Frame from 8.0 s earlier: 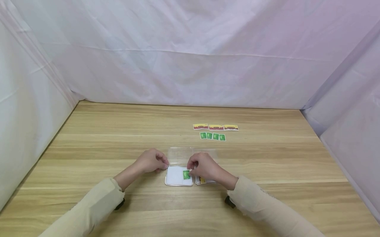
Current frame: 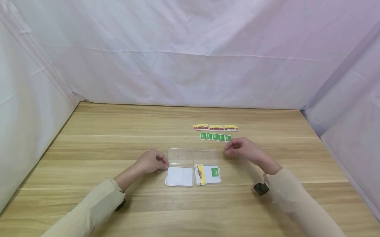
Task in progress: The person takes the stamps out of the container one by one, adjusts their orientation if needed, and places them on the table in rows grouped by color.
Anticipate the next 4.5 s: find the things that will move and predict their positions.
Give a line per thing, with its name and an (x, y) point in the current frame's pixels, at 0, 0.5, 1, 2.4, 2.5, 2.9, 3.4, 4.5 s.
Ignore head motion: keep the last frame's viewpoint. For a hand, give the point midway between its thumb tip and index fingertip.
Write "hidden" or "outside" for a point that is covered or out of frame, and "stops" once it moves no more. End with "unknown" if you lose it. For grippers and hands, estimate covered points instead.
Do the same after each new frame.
left hand: (167, 169) (167, 169) (167, 168) (186, 166) (187, 167) (191, 170) (191, 170) unknown
right hand: (227, 153) (226, 156) (227, 158) (223, 159) stops

